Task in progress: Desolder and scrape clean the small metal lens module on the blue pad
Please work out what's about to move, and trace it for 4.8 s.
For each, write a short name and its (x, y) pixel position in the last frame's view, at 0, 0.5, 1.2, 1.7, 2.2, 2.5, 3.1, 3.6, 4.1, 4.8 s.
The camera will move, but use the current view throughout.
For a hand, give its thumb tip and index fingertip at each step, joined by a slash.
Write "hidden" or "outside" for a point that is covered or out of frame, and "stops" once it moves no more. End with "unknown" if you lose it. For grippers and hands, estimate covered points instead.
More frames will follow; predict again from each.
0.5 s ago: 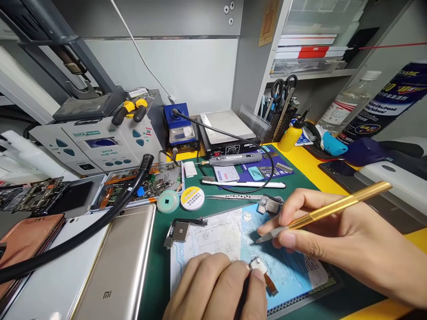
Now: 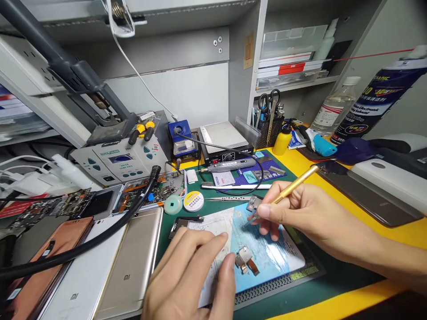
gold-handled craft knife: (284, 193) (289, 197) (292, 191) (286, 209) (288, 212) (289, 214) (289, 214) (288, 213) (288, 213) (289, 216)
left hand: (219, 255)/(229, 241) (260, 231)/(248, 232) (232, 233)/(240, 243) (228, 225)/(234, 233) (219, 222)/(229, 228) (216, 222)/(227, 229) (218, 225)/(228, 229) (219, 229)/(229, 231) (219, 229)/(229, 233) (220, 229)/(230, 235)
right hand: (252, 216)/(263, 218) (260, 221)/(268, 225) (257, 215)/(268, 219) (254, 223)/(251, 230) (248, 229)/(253, 237) (249, 231)/(252, 237) (250, 229)/(254, 240) (250, 228)/(254, 238) (249, 230)/(253, 235) (249, 230)/(252, 240)

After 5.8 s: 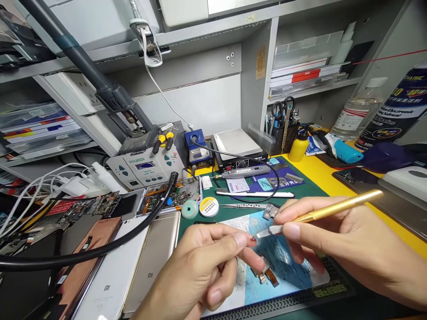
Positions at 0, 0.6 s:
right hand: (276, 225)/(273, 230) (274, 233)/(271, 230)

